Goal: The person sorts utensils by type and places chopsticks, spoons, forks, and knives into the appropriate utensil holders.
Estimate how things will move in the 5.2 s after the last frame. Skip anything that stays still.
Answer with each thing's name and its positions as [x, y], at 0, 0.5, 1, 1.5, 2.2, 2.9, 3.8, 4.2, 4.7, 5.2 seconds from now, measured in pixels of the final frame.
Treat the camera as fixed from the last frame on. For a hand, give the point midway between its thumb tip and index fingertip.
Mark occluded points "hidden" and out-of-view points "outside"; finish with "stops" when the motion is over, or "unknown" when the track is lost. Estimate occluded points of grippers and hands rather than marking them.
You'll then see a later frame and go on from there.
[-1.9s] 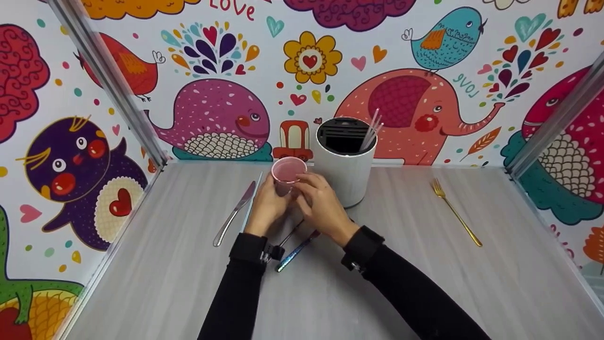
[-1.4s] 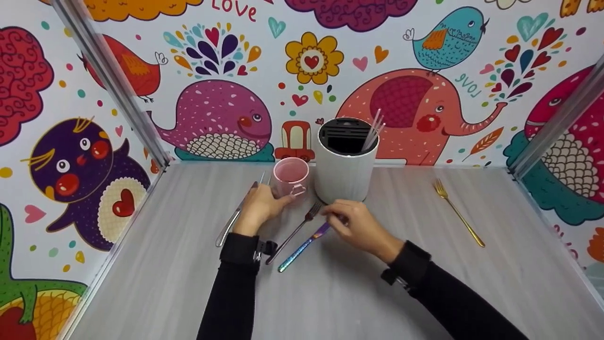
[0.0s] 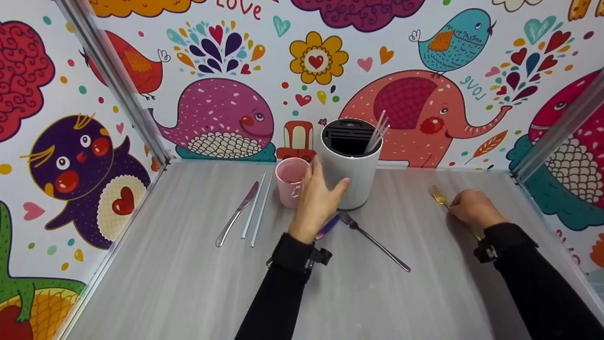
gold fork: [449, 208] [445, 213] [432, 190] [412, 168] [363, 134] [340, 137] hidden hidden hidden hidden
right hand: [447, 215] [434, 213] [426, 188] [408, 168] [363, 138] [336, 143] [335, 157] [350, 159] [362, 209] [367, 240]

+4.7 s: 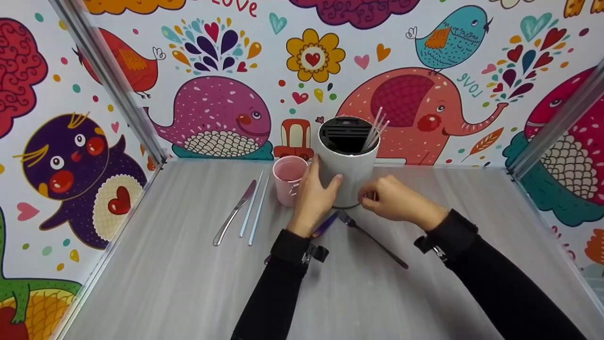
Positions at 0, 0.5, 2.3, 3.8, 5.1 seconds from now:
dark purple fork: [374, 240] [374, 240] hidden [350, 130] hidden
right hand: [360, 207] [364, 238] unknown

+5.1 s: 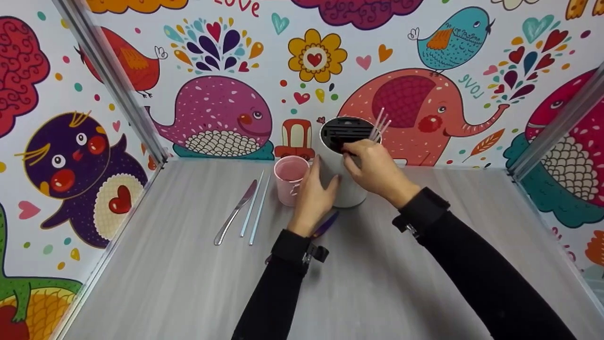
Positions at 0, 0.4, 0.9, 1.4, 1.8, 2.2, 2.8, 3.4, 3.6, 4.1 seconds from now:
iridescent knife: [320, 231] [320, 231] [320, 231] [320, 231] [320, 231] [320, 231] [317, 239] [323, 241] [327, 237] [343, 221]
left hand: [327, 169] [327, 169] [327, 169] [328, 170] [329, 178] [324, 220] [306, 245] [312, 246] [316, 241] [334, 230]
right hand: [342, 157] [348, 155] [385, 147] [385, 160] [375, 168] [368, 172] [368, 177] [370, 177] [372, 177] [372, 183]

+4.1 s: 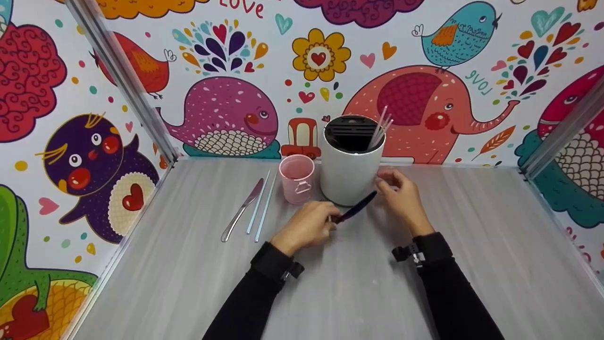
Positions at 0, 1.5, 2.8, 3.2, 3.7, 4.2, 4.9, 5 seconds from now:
iridescent knife: [342, 217] [273, 153] [280, 172] hidden hidden hidden hidden hidden
dark purple fork: [296, 231] [296, 231] [296, 231] [296, 231] [296, 231] [296, 231] [308, 218] [308, 218]
left hand: [338, 228] [284, 162] [284, 179] [285, 179] [280, 195] [297, 220] [303, 227] [302, 227]
right hand: [376, 181] [315, 191] [301, 183] [306, 185] [316, 188] [348, 185] [390, 161] [385, 162]

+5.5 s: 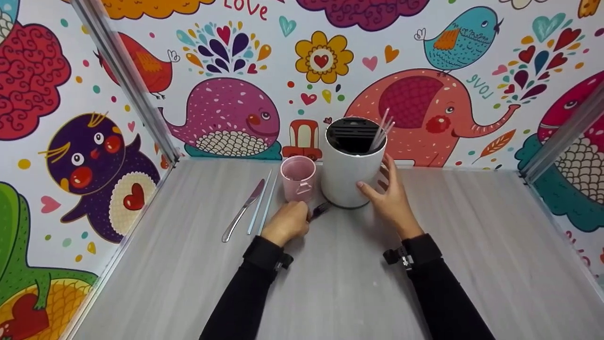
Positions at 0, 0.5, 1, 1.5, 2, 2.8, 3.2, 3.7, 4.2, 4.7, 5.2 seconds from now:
dark purple fork: [311, 217] [325, 215] [331, 201] [333, 172] [340, 143] [340, 144] [338, 143] [335, 139] [333, 135] stops
left hand: [306, 229] [322, 221] [334, 203] [336, 175] [348, 146] [346, 149] [344, 150] [342, 152] [340, 152] [336, 151] [338, 161]

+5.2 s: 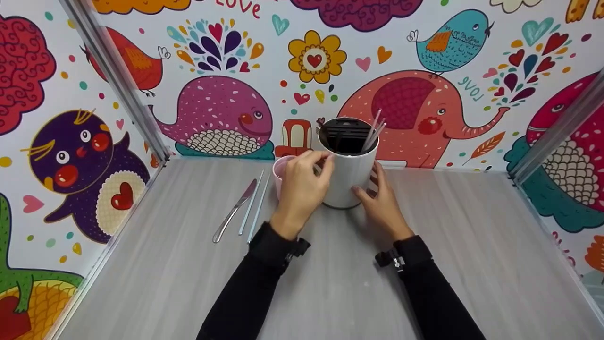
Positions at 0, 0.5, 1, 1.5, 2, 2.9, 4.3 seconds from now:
light blue chopstick: [258, 209] [258, 209] [258, 209] [261, 203] [260, 186] [250, 147] [352, 121]
left hand: [330, 161] [274, 164] [263, 202] [259, 208] [259, 203] [254, 163] [355, 140]

